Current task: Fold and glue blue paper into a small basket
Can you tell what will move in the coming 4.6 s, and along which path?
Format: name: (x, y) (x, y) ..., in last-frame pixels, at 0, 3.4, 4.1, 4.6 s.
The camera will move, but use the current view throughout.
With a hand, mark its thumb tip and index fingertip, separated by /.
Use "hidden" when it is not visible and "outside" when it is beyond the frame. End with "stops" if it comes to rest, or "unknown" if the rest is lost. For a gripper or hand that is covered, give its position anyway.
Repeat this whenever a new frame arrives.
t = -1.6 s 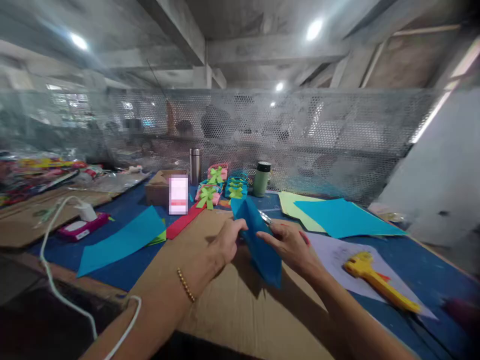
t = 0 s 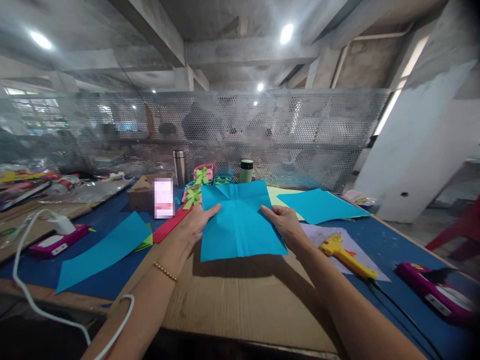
creased blue paper sheet: (240, 223) (231, 262) (238, 266) (247, 261)
left hand: (224, 204)/(219, 196) (218, 236)/(220, 233) (224, 239)/(223, 217) (226, 241)/(231, 230)
right hand: (260, 207)/(275, 220) (232, 245)/(225, 243) (237, 251)/(223, 254) (248, 248)/(234, 254)

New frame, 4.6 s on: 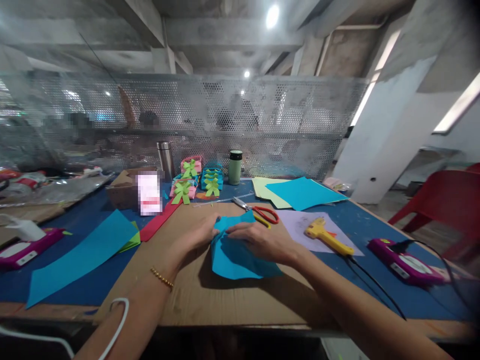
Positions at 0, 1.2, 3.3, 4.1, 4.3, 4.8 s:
creased blue paper sheet: (240, 250) (241, 254) (242, 257) (236, 260) stops
yellow hot glue gun: (325, 236) (323, 235) (260, 213) (257, 213) stops
left hand: (219, 232)/(223, 221) (222, 230)/(223, 229) (224, 223)/(227, 221) (222, 225)/(226, 223) (216, 228)/(223, 224) (222, 227)/(225, 224)
right hand: (241, 238)/(227, 245) (326, 244)/(333, 243) (258, 211)/(257, 226) (255, 210)/(255, 225) stops

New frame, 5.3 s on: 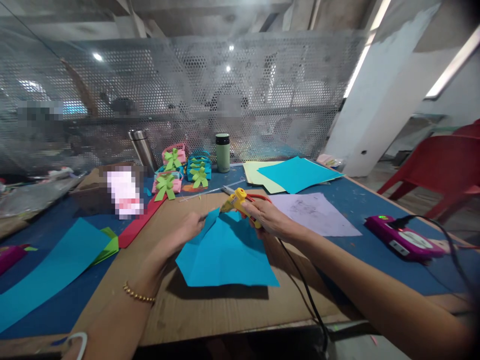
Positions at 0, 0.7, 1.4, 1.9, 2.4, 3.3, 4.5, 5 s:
creased blue paper sheet: (226, 251) (225, 254) (225, 255) (228, 255) (231, 255) (234, 253) (236, 254) (236, 248)
yellow hot glue gun: (242, 203) (241, 203) (240, 204) (241, 203) (266, 191) (260, 194) (255, 197) (254, 198)
right hand: (238, 201)/(243, 219) (238, 203)/(244, 219) (238, 205)/(245, 220) (240, 204)/(246, 219) (264, 187)/(274, 212) (259, 193)/(260, 212) (253, 196)/(251, 214) (254, 196)/(249, 214)

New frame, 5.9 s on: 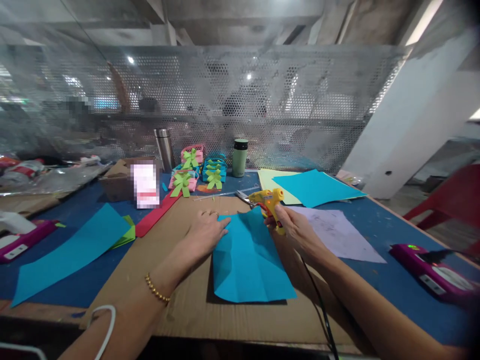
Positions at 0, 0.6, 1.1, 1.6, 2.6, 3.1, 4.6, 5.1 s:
yellow hot glue gun: (272, 203) (253, 209) (253, 209) (252, 210) (252, 207) (252, 208) (341, 221) (335, 240)
right hand: (274, 203)/(267, 221) (256, 209)/(261, 226) (256, 210)/(260, 227) (257, 212)/(260, 228) (256, 208)/(260, 225) (255, 209)/(260, 226) (342, 230)/(357, 246) (343, 238)/(343, 230)

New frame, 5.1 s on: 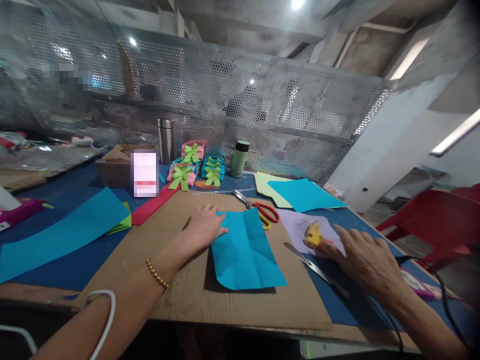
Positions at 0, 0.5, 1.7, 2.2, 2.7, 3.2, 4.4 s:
creased blue paper sheet: (244, 250) (243, 251) (241, 251) (240, 257) (234, 253) (231, 253) (230, 255)
left hand: (226, 229)/(223, 219) (226, 229)/(221, 220) (226, 230)/(222, 219) (246, 253)/(244, 256) unknown
right hand: (327, 240)/(328, 233) (249, 219)/(242, 217) (254, 227)/(256, 208) (254, 232)/(248, 213) (236, 224)/(238, 219) (233, 233)/(237, 229) (234, 228)/(233, 224)

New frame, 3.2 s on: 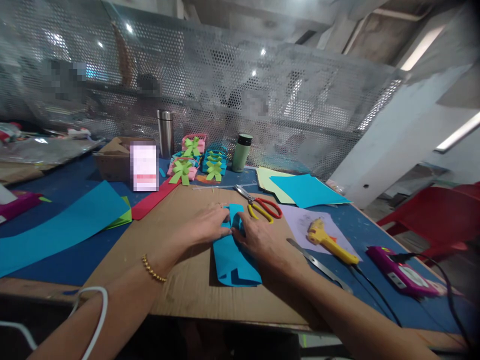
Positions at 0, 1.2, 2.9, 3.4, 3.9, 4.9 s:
left hand: (230, 230)/(227, 226) (226, 232)/(227, 225) (237, 227)/(231, 225) (241, 237)/(235, 217) (239, 238)/(233, 223) (226, 211)/(237, 211)
right hand: (236, 230)/(240, 226) (237, 225)/(235, 220) (248, 237)/(237, 235) (242, 226)/(232, 214) (244, 238)/(234, 234) (244, 222)/(234, 222)

